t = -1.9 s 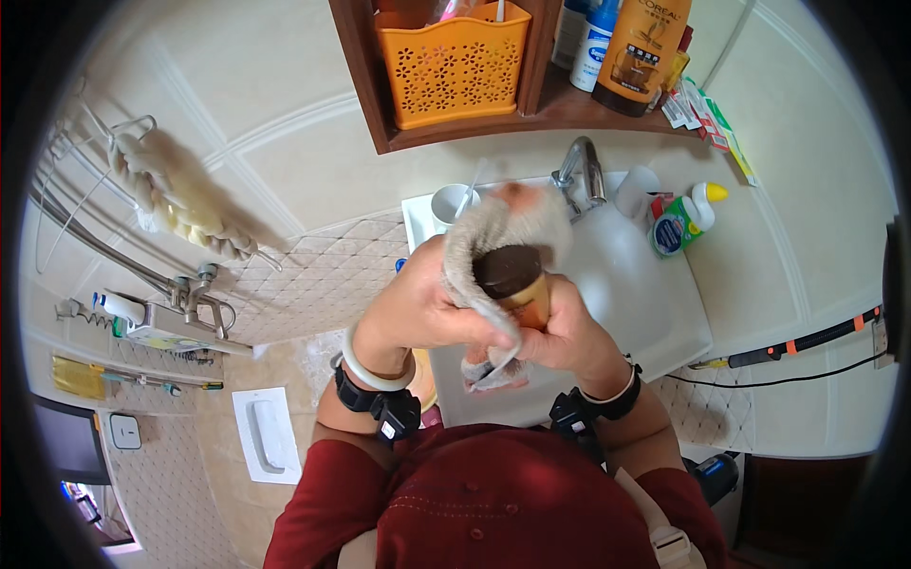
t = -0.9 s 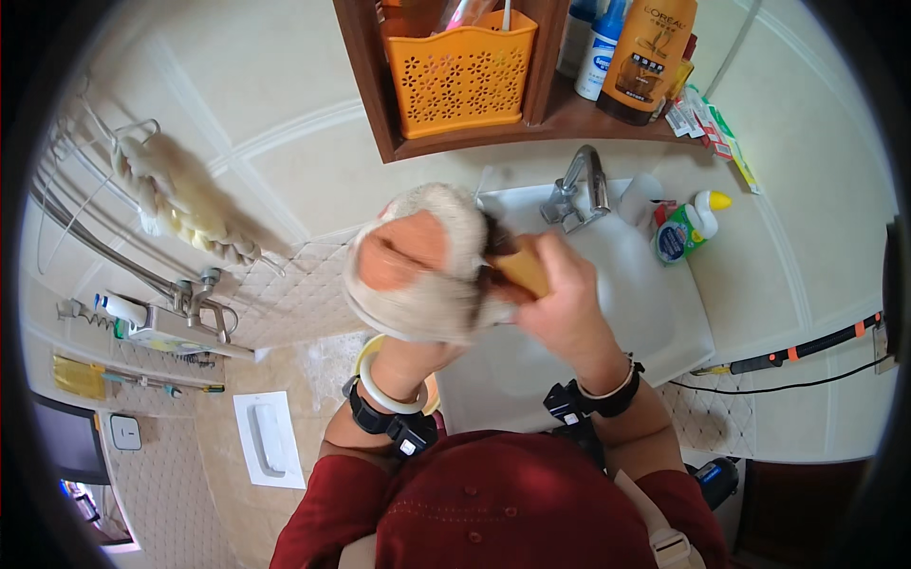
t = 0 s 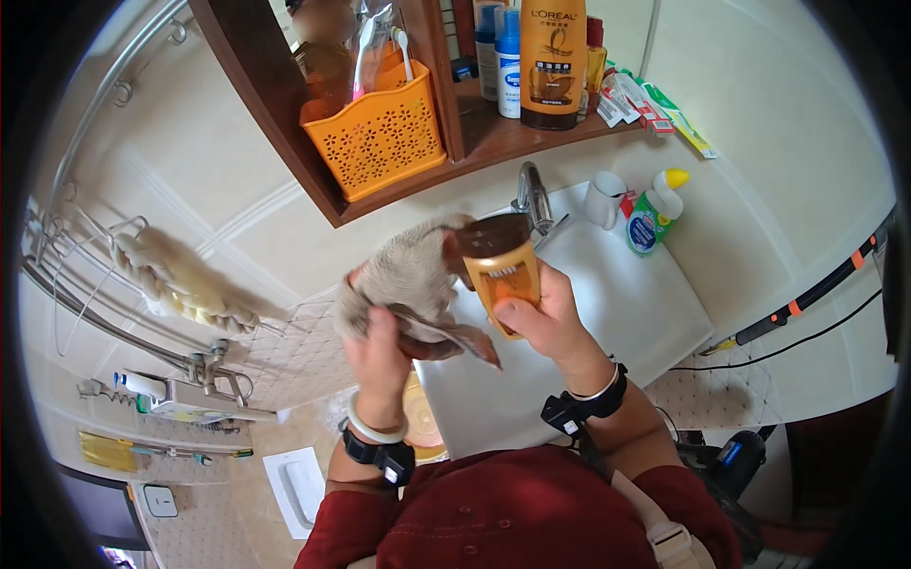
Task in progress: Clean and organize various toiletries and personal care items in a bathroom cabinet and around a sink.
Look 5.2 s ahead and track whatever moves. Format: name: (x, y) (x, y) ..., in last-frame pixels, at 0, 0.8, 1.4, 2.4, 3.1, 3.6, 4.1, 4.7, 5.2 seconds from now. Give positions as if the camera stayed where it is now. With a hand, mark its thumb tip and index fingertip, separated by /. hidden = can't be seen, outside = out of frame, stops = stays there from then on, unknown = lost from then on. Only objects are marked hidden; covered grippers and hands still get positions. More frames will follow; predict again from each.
orange and beige cloth: (410, 282) (483, 367) (512, 183) (528, 236) (529, 245) (479, 117) (477, 204) (644, 326) (600, 277)
small orange bottle with brown cap: (504, 273) (359, 296) (445, 215) (433, 201) (432, 197) (426, 204) (432, 198) (513, 85) (476, 73)
left hand: (394, 300)/(395, 265) (299, 328)/(364, 255) (470, 229)/(459, 184) (458, 216)/(449, 187) (457, 209)/(447, 185) (450, 214)/(441, 196) (460, 207)/(447, 182) (518, 93)/(480, 43) (489, 100)/(435, 64)
right hand: (502, 305)/(489, 272) (496, 336)/(479, 310) (479, 130)/(473, 113) (494, 167)/(477, 155) (478, 145)/(476, 140) outside (483, 90)/(467, 92) (676, 229)/(656, 227) (612, 144)/(597, 131)

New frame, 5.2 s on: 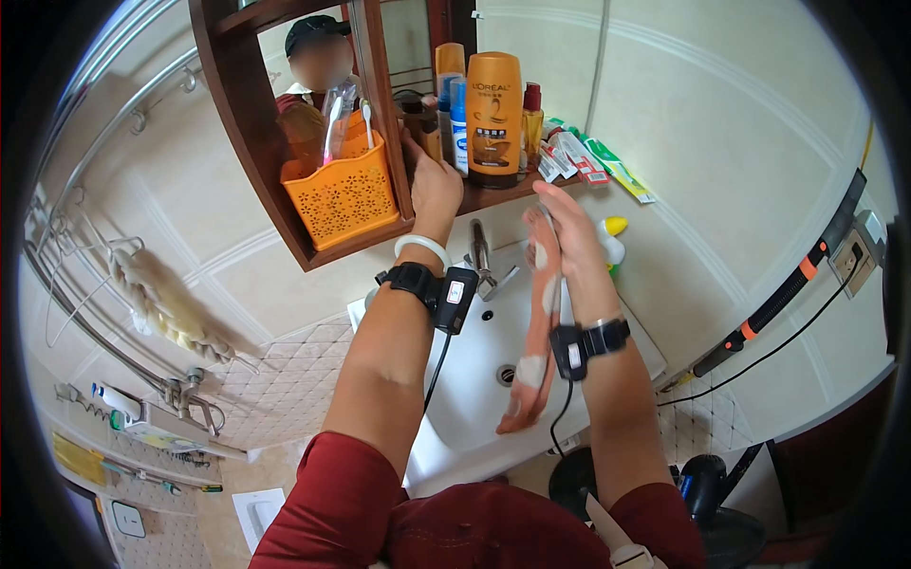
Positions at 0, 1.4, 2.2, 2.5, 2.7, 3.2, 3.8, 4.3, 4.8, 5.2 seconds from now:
orange and beige cloth: (538, 320) (478, 280) (528, 193) (508, 115) (558, 145) (594, 54) (345, 228) (431, 278) (425, 261) (383, 293)
white and blue jar: outside outside outside outside outside outside (370, 289) (387, 354) (374, 368) (385, 379)
left hand: (442, 164)/(396, 131) (446, 246)/(425, 212) (387, 79)/(403, 8) outside outside (377, 9)/outside (404, 328)/(324, 247) (387, 396)/(360, 312) (386, 402)/(339, 333) (398, 406)/(377, 338)
right hand: (545, 199)/(535, 188) (446, 200)/(440, 191) (549, 171)/(551, 127) (526, 106)/(509, 78) (592, 112)/(554, 119) (628, 27)/(588, 9) (355, 346)/(360, 212) (398, 355)/(390, 250) (411, 270)/(399, 266) (380, 327)/(371, 293)

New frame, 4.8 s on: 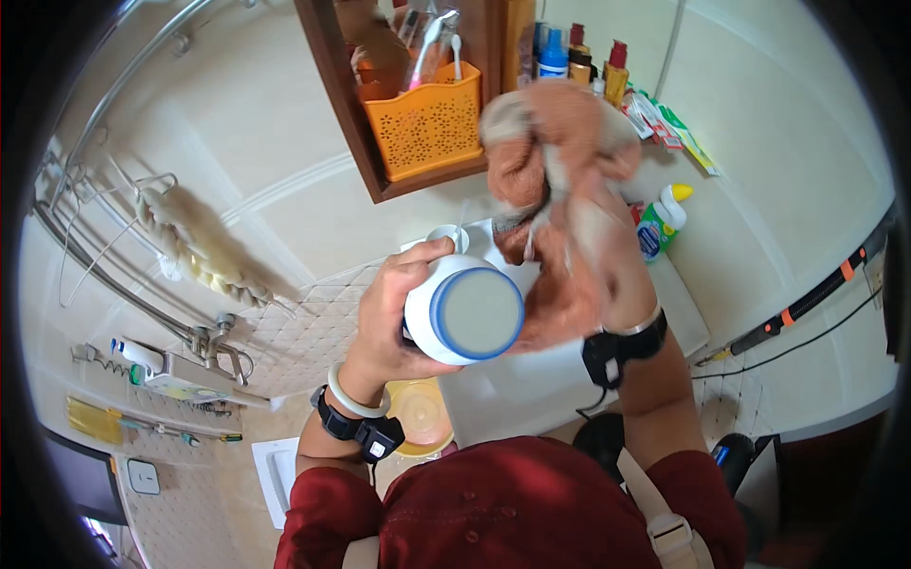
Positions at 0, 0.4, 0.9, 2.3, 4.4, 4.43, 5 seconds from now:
orange and beige cloth: (558, 192) (494, 224) (537, 230) (515, 234) hidden hidden outside
white and blue jar: (458, 310) (468, 324) (490, 263) (469, 307) (322, 46) (326, 47) (320, 60)
left hand: (474, 348)/(438, 266) (483, 352)/(476, 276) (489, 301)/(465, 224) (415, 316)/(478, 275) (364, 71)/(367, 18) (368, 74)/(366, 21) (362, 85)/(362, 24)
right hand: (548, 199)/(521, 195) (491, 261)/(475, 224) (495, 281)/(493, 227) (517, 311)/(468, 234) unknown

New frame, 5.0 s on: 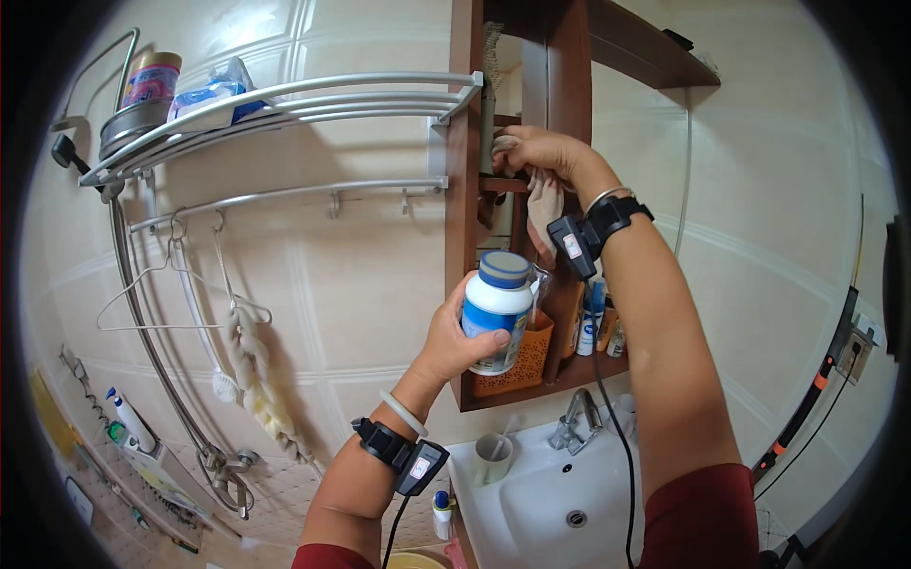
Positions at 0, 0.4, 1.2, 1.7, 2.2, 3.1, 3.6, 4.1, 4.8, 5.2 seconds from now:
orange and beige cloth: (542, 203) (540, 209) (612, 345) (509, 164) (572, 195) (558, 214) (562, 251) (616, 379) (668, 385) (697, 346)
white and blue jar: (495, 313) (481, 306) (492, 381) (496, 390) (508, 378) (511, 375) (501, 374) (550, 420) (595, 434) (639, 411)
pale green hairbrush: (490, 97) (515, 84) (397, 299) (406, 317) (430, 315) (430, 316) (425, 316) (519, 297) (633, 314) (662, 257)
left hand: (511, 336)/(497, 278) (491, 328)/(486, 277) (479, 433)/(501, 336) (493, 439)/(501, 356) (504, 419)/(512, 351) (508, 417)/(508, 347) (502, 423)/(504, 346) (527, 469)/(581, 389) (591, 470)/(627, 406) (618, 464)/(662, 374)
right hand: (505, 160)/(495, 158) (494, 144)/(498, 148) (532, 325)/(538, 318) (495, 75)/(489, 89) (509, 156)/(506, 152) (507, 162)/(511, 163) (528, 203)/(539, 210) (558, 343)/(552, 337) (624, 353)/(600, 330) (692, 292)/(646, 283)

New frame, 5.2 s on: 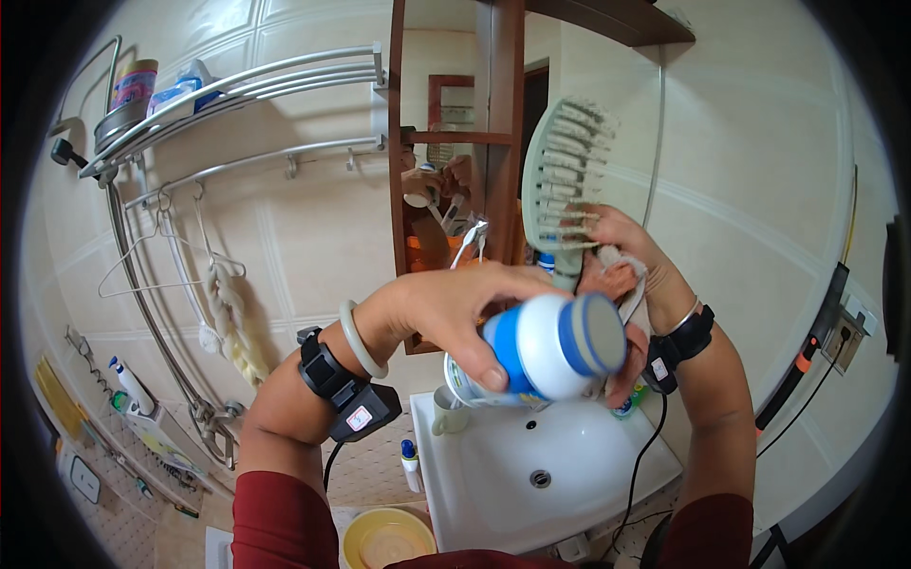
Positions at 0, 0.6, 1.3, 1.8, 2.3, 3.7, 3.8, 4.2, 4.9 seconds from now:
orange and beige cloth: (615, 292) (705, 290) (576, 220) (562, 298) (605, 409) (593, 446) stops
white and blue jar: (534, 351) (467, 80) (476, 95) stops
pale green hairbrush: (562, 192) (700, 206) (534, 126) (430, 52) (427, 45) (418, 50) (416, 51) (418, 41) (420, 59)
left hand: (494, 401)/(570, 317) (490, 75)/(451, 69) (546, 162)/(536, 146) (442, 51)/(417, 38) (434, 57)/(417, 36) (416, 103)/(419, 73) (415, 107)/(418, 77) (423, 94)/(439, 65) (416, 75)/(425, 73)
right hand: (603, 230)/(556, 222) (717, 218)/(693, 194) (561, 132)/(542, 130) (546, 229)/(528, 227) (590, 368)/(573, 360) (578, 420)/(565, 405) (578, 420)/(565, 405) (571, 422)/(557, 407) (566, 420)/(556, 408)

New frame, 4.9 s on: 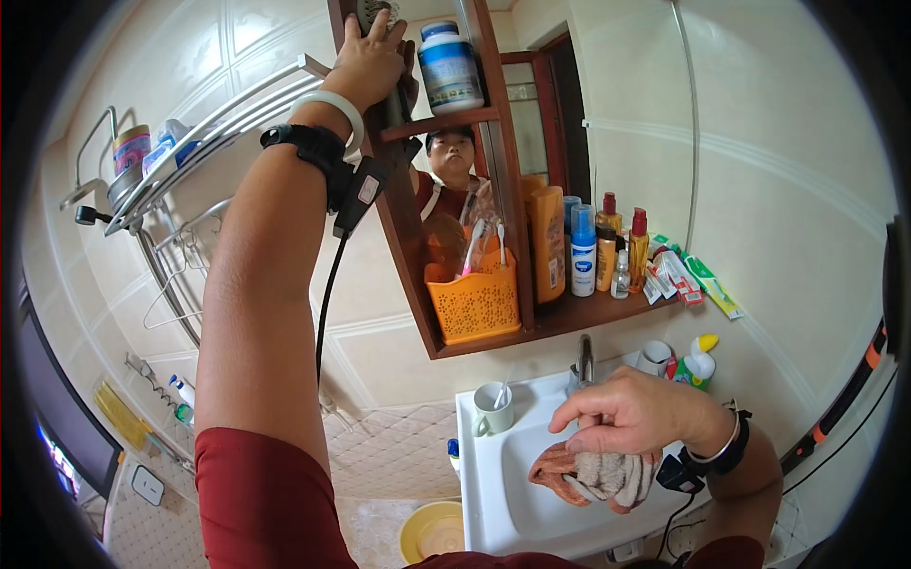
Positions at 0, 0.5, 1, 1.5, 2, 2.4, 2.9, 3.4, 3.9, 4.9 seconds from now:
orange and beige cloth: (595, 477) (591, 483) (583, 485) (570, 306) (543, 326) (590, 329) (533, 425) (560, 456) (554, 427) hidden
pale green hairbrush: (390, 50) (391, 53) (411, 85) (401, 113) hidden hidden hidden hidden hidden hidden
orange basket with toothbrushes and comb: (474, 302) (474, 302) (474, 302) (474, 302) (471, 304) (471, 314) (454, 411) (466, 433) (455, 438) (459, 548)
left hand: (385, 68)/(397, 63) (385, 73)/(414, 53) (392, 70)/(415, 53) (456, 291)/(471, 256) (461, 296)/(454, 279) (454, 305)/(452, 284) (438, 419)/(432, 404) (448, 454)/(423, 427) (376, 439)/(411, 375) (407, 527)/(465, 486)
right hand: (573, 447)/(563, 431) (569, 458)/(561, 441) (569, 460)/(559, 443) (579, 221)/(579, 222) (527, 268)/(536, 265) (631, 272)/(615, 268) (508, 430)/(538, 342) (528, 460)/(573, 380) (540, 454)/(564, 395) (476, 536)/(470, 516)

